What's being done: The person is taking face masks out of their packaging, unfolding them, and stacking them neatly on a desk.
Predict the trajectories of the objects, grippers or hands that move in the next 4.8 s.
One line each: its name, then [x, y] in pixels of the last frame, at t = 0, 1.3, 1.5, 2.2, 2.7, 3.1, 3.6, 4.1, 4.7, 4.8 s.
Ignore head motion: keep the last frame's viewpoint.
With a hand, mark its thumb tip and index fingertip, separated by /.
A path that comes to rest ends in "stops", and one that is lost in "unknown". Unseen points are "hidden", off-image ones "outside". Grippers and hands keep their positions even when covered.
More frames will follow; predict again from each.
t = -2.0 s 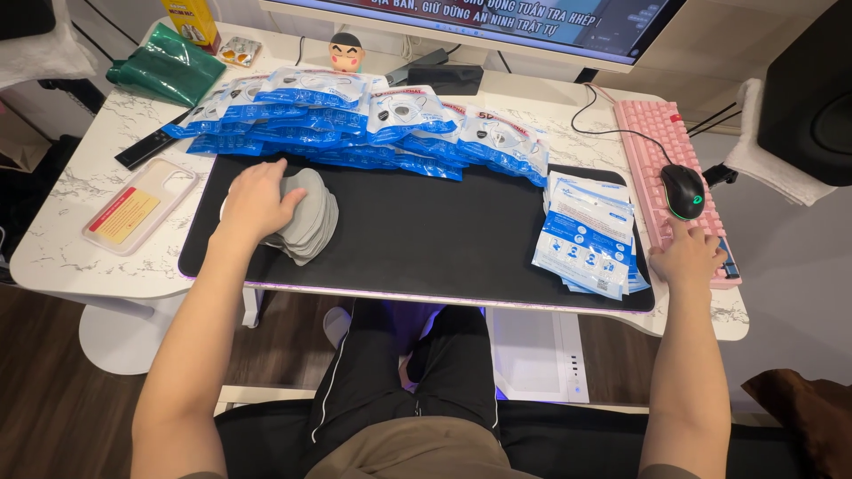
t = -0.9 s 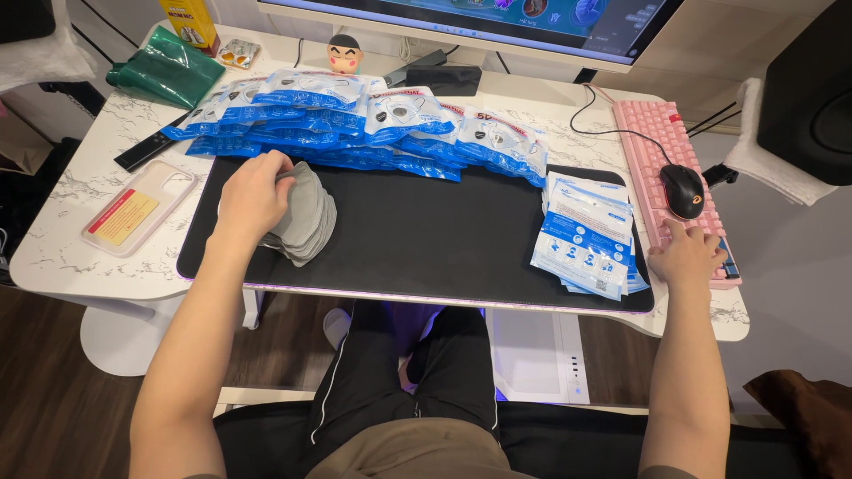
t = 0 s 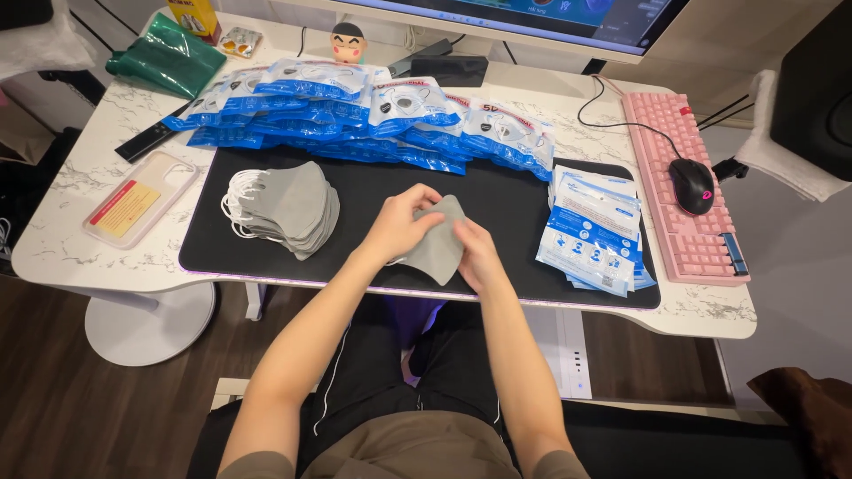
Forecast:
grey face mask: [437, 242] [438, 245] [440, 244] [439, 240] [439, 238] [439, 239] [440, 237] [459, 231] hidden hidden
grey face mask: [289, 200] [289, 200] [289, 200] [289, 200] [289, 200] [302, 196] [308, 190] [435, 239] [450, 239] [451, 239]
right hand: [455, 218]/[441, 215] [442, 233]/[439, 227] [443, 232]/[440, 227] [442, 221]/[444, 224] [443, 221]/[444, 225] [442, 221]/[442, 226] [448, 218]/[444, 222] [458, 214]/[447, 220] [443, 231]/[445, 228] [443, 230]/[445, 228]

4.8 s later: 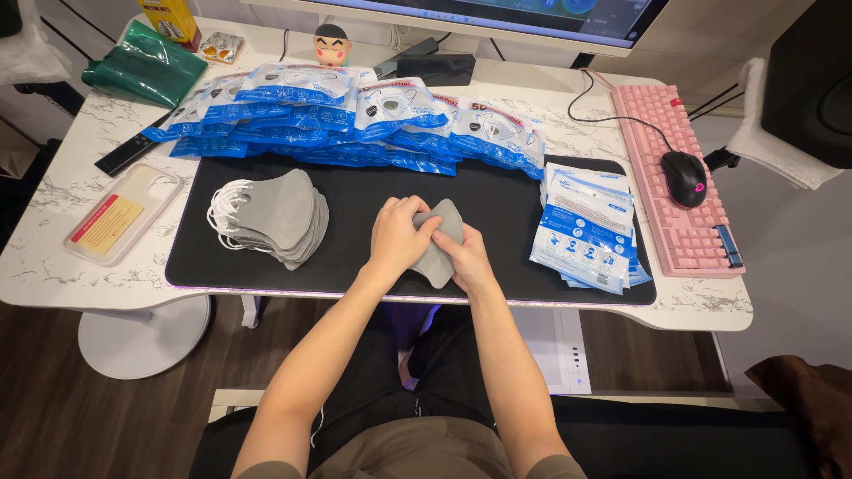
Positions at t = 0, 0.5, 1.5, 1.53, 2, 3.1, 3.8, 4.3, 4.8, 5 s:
grey face mask: [278, 208] [278, 208] [286, 207] [286, 208] [284, 209] [436, 241] [433, 243] stops
left hand: [437, 220]/[427, 220] [390, 202]/[382, 196] [284, 188]/[270, 180] [283, 189]/[270, 181] [276, 190]/[266, 186] [438, 215]/[434, 209] [431, 211]/[436, 205] [369, 191]/[372, 182] [279, 189]/[279, 176] [284, 190]/[279, 181]
right hand: [432, 232]/[433, 230] [430, 227]/[432, 227] [429, 226]/[431, 226] [429, 226]/[431, 226] [430, 226]/[433, 226] [454, 209]/[440, 221] [432, 225]/[432, 228] stops

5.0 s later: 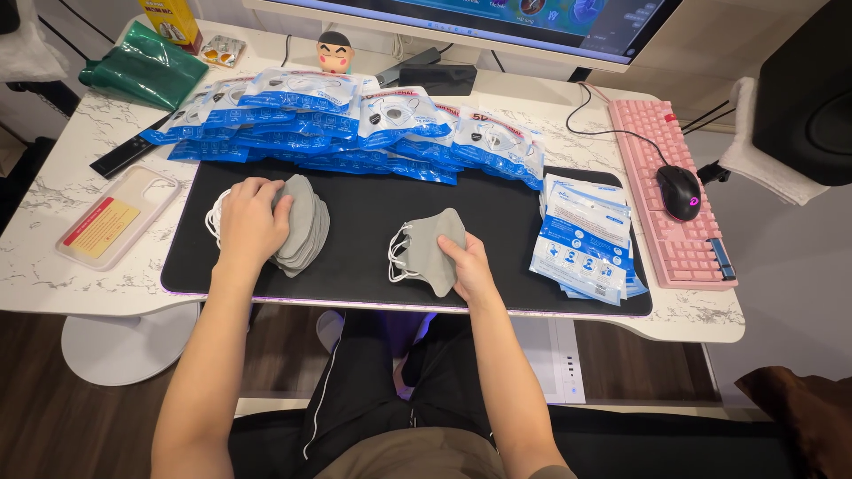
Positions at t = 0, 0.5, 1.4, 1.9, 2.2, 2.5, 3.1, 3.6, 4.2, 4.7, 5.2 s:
grey face mask: [290, 216] [290, 216] [290, 216] [290, 216] [296, 218] [299, 218] [436, 254] stops
left hand: [287, 196]/[282, 186] [288, 196]/[280, 181] [291, 197]/[290, 184] [291, 197]/[289, 190] [288, 192]/[284, 188] [297, 202]/[294, 186] [439, 232]/[440, 217] [446, 234]/[441, 216] [436, 228]/[437, 218] [429, 226]/[430, 216] [292, 187]/[293, 178]
right hand: [436, 233]/[435, 237] [436, 234]/[435, 236] [436, 234]/[434, 236] [436, 235]/[434, 237] [437, 234]/[434, 237] [437, 234]/[435, 236] [439, 238]/[439, 241] [457, 223]/[439, 230] [431, 241]/[433, 242] [434, 242]/[437, 245] [437, 236]/[438, 238]

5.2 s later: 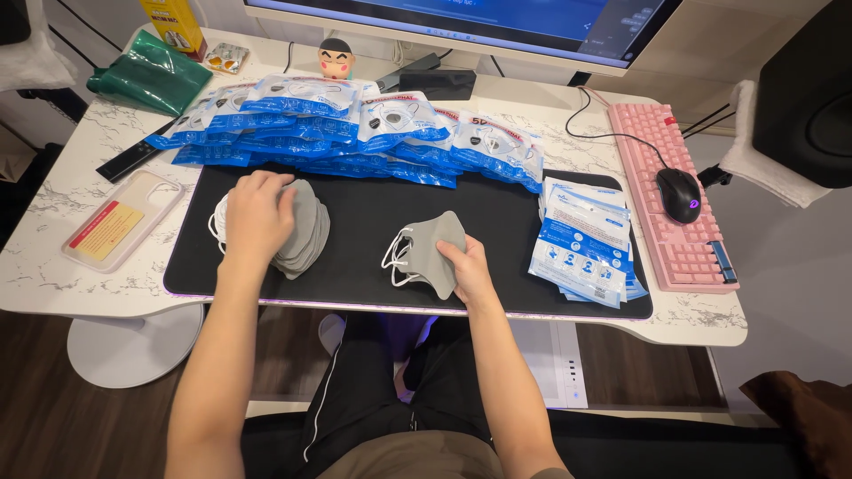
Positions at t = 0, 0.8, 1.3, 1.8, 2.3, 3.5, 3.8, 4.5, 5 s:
grey face mask: [434, 253] [435, 253] [434, 252] [435, 250] [453, 250] hidden hidden hidden hidden
grey face mask: [293, 220] [293, 220] [296, 217] [326, 220] [431, 249] stops
left hand: [293, 189]/[293, 180] [293, 203]/[285, 188] [289, 202]/[284, 197] [305, 194]/[311, 195] [421, 223]/[417, 210] [438, 232]/[425, 224] [398, 214]/[402, 212] [291, 199]/[285, 189] [291, 200]/[285, 187]

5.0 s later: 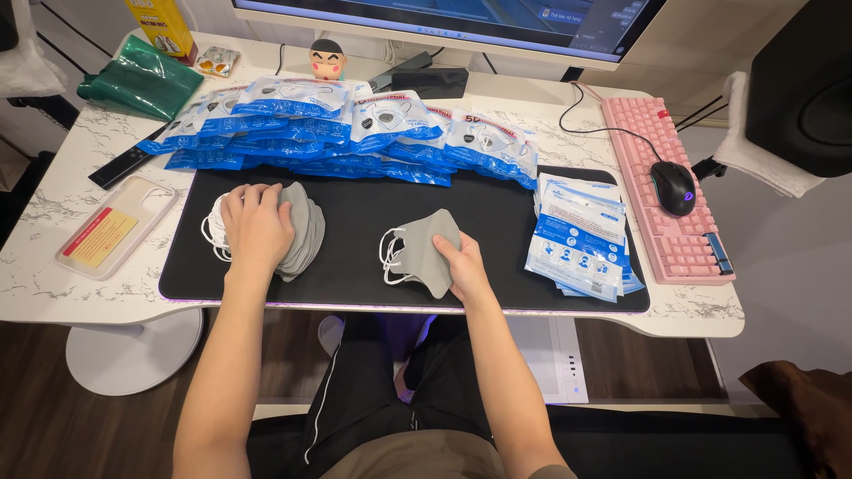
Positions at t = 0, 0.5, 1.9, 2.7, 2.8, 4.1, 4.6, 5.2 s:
grey face mask: [286, 222] [288, 221] [437, 251] stops
grey face mask: hidden hidden [279, 222] [279, 222] [279, 222] [279, 222] [292, 223] [386, 245]
left hand: [285, 203]/[279, 190] [278, 199]/[275, 200] [435, 234]/[430, 216] [417, 238]/[417, 229] [411, 235]/[412, 221] [285, 205]/[279, 194] [286, 199]/[279, 197] [391, 227]/[391, 218]

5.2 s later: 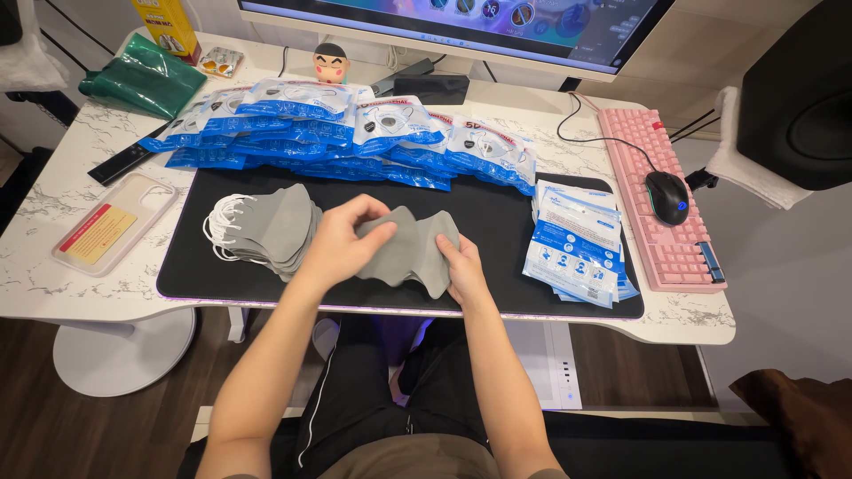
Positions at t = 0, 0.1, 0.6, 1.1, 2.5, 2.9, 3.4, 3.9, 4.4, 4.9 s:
grey face mask: [389, 246] [406, 253] [432, 256] [438, 254] [430, 257] stops
grey face mask: [276, 224] [276, 224] [276, 224] [276, 224] [276, 224] [276, 224] [276, 224] [276, 224] [276, 224] [292, 227]
left hand: [392, 229]/[392, 220] [409, 232]/[408, 224] [434, 229]/[432, 223] [438, 229]/[431, 228] [435, 231]/[422, 222] [396, 213]/[385, 207] [269, 201]/[269, 193] [275, 209]/[268, 193] [278, 209]/[275, 202] [280, 215]/[277, 198]

